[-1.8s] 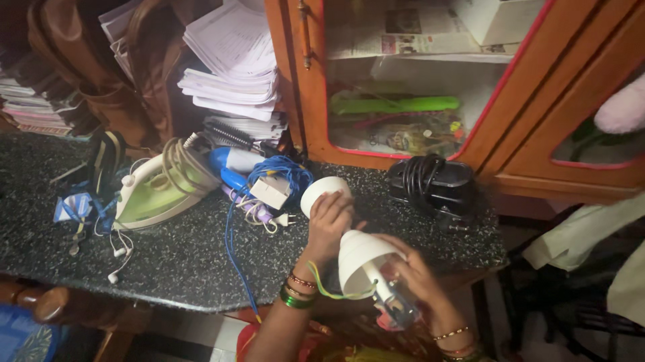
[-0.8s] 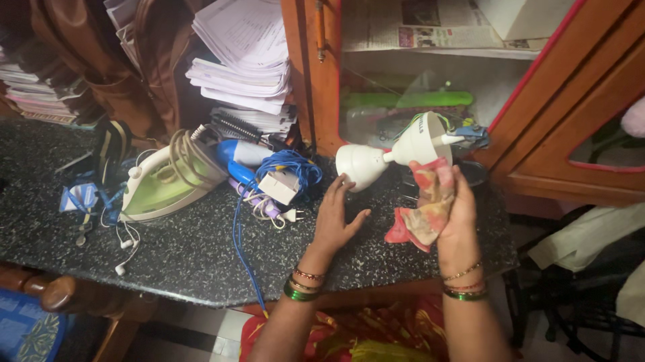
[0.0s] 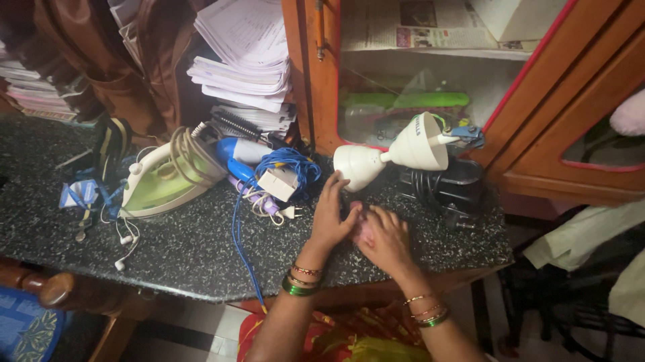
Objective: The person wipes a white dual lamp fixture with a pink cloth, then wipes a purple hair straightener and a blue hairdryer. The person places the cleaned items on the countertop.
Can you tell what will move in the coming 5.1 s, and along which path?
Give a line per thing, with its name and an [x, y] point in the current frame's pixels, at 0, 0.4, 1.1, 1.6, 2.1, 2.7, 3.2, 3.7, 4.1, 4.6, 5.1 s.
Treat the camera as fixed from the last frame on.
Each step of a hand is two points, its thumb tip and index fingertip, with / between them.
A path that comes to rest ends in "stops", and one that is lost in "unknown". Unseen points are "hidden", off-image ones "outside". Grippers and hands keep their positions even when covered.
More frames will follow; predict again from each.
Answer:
white dual lamp fixture: [395, 154] [392, 160] [403, 148] [356, 164] [368, 203] [361, 204] stops
pink cloth: [362, 225] [365, 219] [381, 184] [365, 206] [388, 220] [429, 245] [394, 238] [417, 258] [410, 274] [395, 278] [372, 296]
purple hair straightener with white cord: [257, 197] [257, 197] [257, 197] [257, 197] [257, 197] [257, 197] [257, 197] [257, 197] [245, 193] [300, 234] [336, 278]
left hand: [358, 209]/[345, 180] [353, 203]/[338, 177] [353, 211]/[339, 177] [349, 208]/[332, 175] [354, 212]/[364, 193] [334, 206]/[342, 197] [239, 221]/[236, 209] [272, 221]/[273, 204] [278, 218]/[281, 209] [286, 223]/[283, 215] [316, 229]/[321, 229]
right hand: [359, 237]/[368, 209] [368, 229]/[373, 208] [386, 157]/[386, 156] [355, 174]/[363, 161] [378, 200]/[369, 188] [430, 230]/[438, 214] [388, 236]/[386, 226] [415, 249]/[411, 235] [401, 265]/[397, 251] [388, 270]/[386, 249] [352, 295]/[355, 251]

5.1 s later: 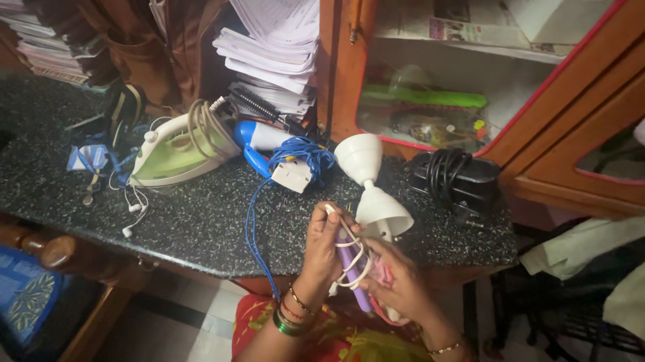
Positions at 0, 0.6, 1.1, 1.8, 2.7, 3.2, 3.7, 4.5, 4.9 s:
pink cloth: [383, 285] [415, 298] [428, 310] [521, 298] outside [464, 304] [422, 325] [514, 341] [532, 329]
purple hair straightener with white cord: [350, 263] [382, 263] [350, 240] [388, 323] [359, 330] [339, 334] [380, 342] [426, 351] [418, 338]
left hand: [334, 214]/[338, 214] [381, 253]/[386, 244] [320, 227]/[333, 218] [378, 256]/[369, 243] [386, 318]/[377, 308] [410, 334]/[400, 330] [400, 330]/[398, 314] [410, 352]/[422, 339] [419, 349]/[422, 337]
right hand: [362, 282]/[369, 239] [410, 258]/[410, 248] [410, 280]/[405, 275] [572, 284]/[576, 279] [571, 312]/[574, 300] [480, 308]/[475, 289] [415, 334]/[405, 292] [520, 304]/[544, 288] [540, 299]/[568, 289]

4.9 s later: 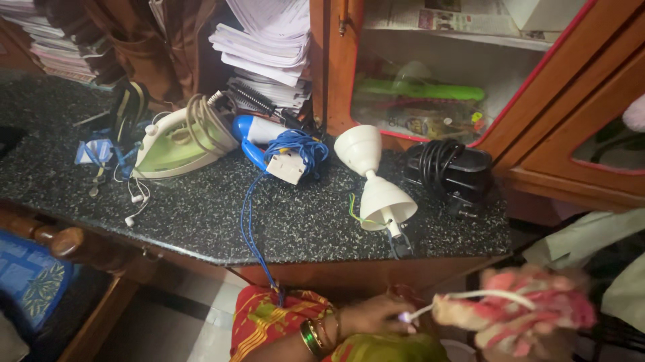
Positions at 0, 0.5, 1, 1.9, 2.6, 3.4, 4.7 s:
pink cloth: [519, 310] [537, 254] [375, 253] [413, 244] [400, 278] [398, 266] [392, 264]
purple hair straightener with white cord: [405, 319] [374, 287] [353, 244] [395, 287] [373, 258] [372, 290] [391, 285]
left hand: [412, 333]/[415, 321] [372, 254]/[381, 254] [351, 229]/[365, 231] [373, 241]/[383, 239] [360, 241]/[369, 238] [371, 267]/[371, 255] [407, 296]/[398, 275]
right hand: [528, 280]/[556, 270] [532, 254]/[573, 243] [370, 283]/[363, 254] [406, 264]/[404, 235] [394, 292]/[393, 262] [398, 281]/[392, 256] [414, 280]/[413, 246]

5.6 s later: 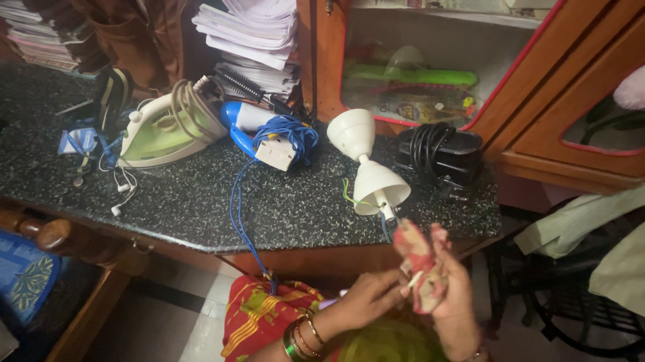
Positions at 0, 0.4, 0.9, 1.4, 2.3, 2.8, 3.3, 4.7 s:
pink cloth: [421, 263] [399, 266] [474, 243] [427, 268] [528, 259] [428, 260] [566, 250] [436, 262]
left hand: [404, 292]/[406, 286] [393, 280]/[394, 273] [407, 293]/[402, 289] [398, 302]/[384, 295] [400, 328]/[403, 313] [403, 286]/[406, 293] [398, 344]/[403, 349] [400, 311]/[398, 304]
right hand: [440, 246]/[435, 227] [407, 269]/[426, 231] [486, 238]/[495, 226] [435, 263]/[445, 254] [535, 259]/[551, 259] [439, 260]/[469, 225] [568, 258]/[594, 259] [449, 259]/[475, 226]

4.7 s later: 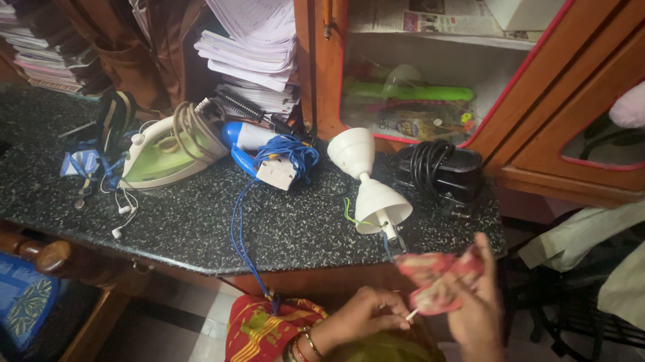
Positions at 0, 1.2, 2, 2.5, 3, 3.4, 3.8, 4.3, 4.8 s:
pink cloth: [439, 279] [434, 287] [424, 292] [400, 286] [468, 273] [415, 283] [512, 266] [404, 290] [516, 263]
left hand: [405, 330]/[402, 322] [408, 325]/[404, 296] [403, 302]/[409, 279] [394, 304]/[392, 297] [399, 300]/[398, 293] [401, 307]/[402, 297] [392, 295]/[391, 299] [384, 290]/[382, 292] [389, 292]/[393, 296]
right hand: [452, 275]/[477, 241] [436, 290]/[446, 266] [428, 287]/[425, 257] [395, 295]/[398, 269] [462, 271]/[482, 254] [410, 296]/[411, 267] [500, 267]/[519, 254] [404, 302]/[401, 264] [509, 275]/[522, 250]

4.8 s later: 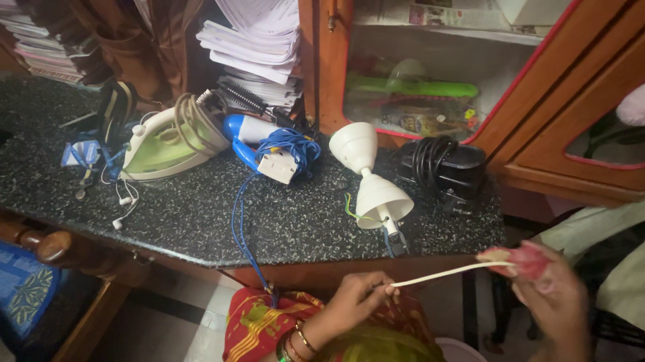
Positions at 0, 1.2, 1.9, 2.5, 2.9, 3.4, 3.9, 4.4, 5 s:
pink cloth: [518, 261] [526, 315] [440, 285] [410, 308] [429, 297] [408, 294] [454, 310] [539, 278] [406, 318]
left hand: [390, 288]/[394, 292] [387, 297]/[385, 300] [391, 315]/[389, 315] [365, 284]/[363, 292] [358, 281]/[358, 290] [401, 316]/[396, 310] [401, 319]/[395, 313] [390, 304]/[391, 309] [393, 324]/[394, 317]
right hand: [511, 273]/[524, 248] [517, 322]/[523, 290] [447, 308]/[437, 263] [406, 323]/[392, 292] [431, 293]/[423, 288] [414, 316]/[400, 271] [438, 318]/[430, 280] [520, 288]/[538, 261] [391, 337]/[386, 287]

